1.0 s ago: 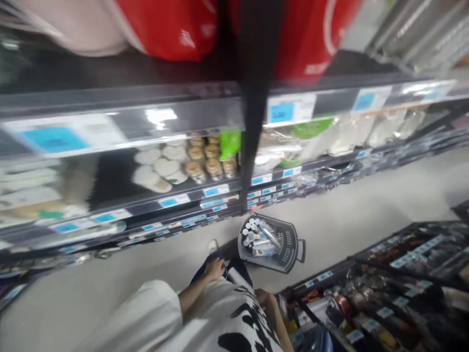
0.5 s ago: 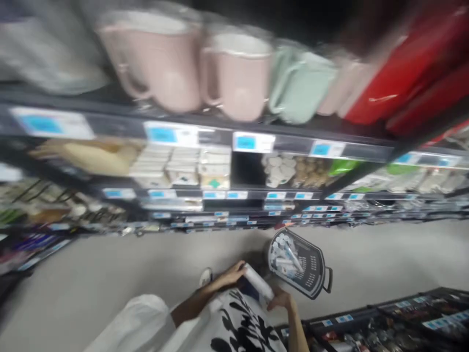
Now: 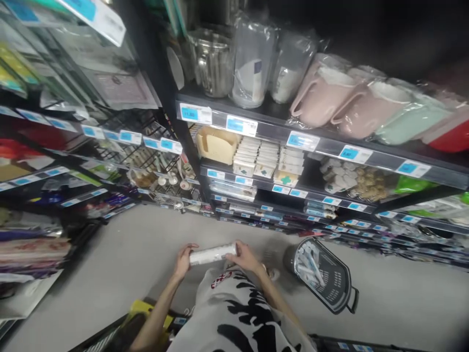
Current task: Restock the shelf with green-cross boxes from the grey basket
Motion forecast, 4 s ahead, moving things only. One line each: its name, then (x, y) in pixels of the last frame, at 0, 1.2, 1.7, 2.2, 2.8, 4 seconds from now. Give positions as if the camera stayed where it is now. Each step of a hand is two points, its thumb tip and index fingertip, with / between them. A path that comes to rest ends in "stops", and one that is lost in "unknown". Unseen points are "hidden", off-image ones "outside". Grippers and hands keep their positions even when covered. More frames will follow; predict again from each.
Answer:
white plastic-wrapped roll with blue label: (213, 254) (272, 265) (282, 270) (283, 265) (280, 263) (243, 257)
left hand: (192, 248)/(199, 248) (242, 204)/(247, 193) (247, 198)/(245, 193) (247, 197)/(247, 194) (257, 205)/(257, 201) (228, 238)/(226, 238)
right hand: (228, 256)/(231, 249) (294, 269)/(289, 276) (303, 274)/(297, 282) (303, 270)/(298, 275) (300, 269)/(295, 275) (258, 272)/(264, 264)

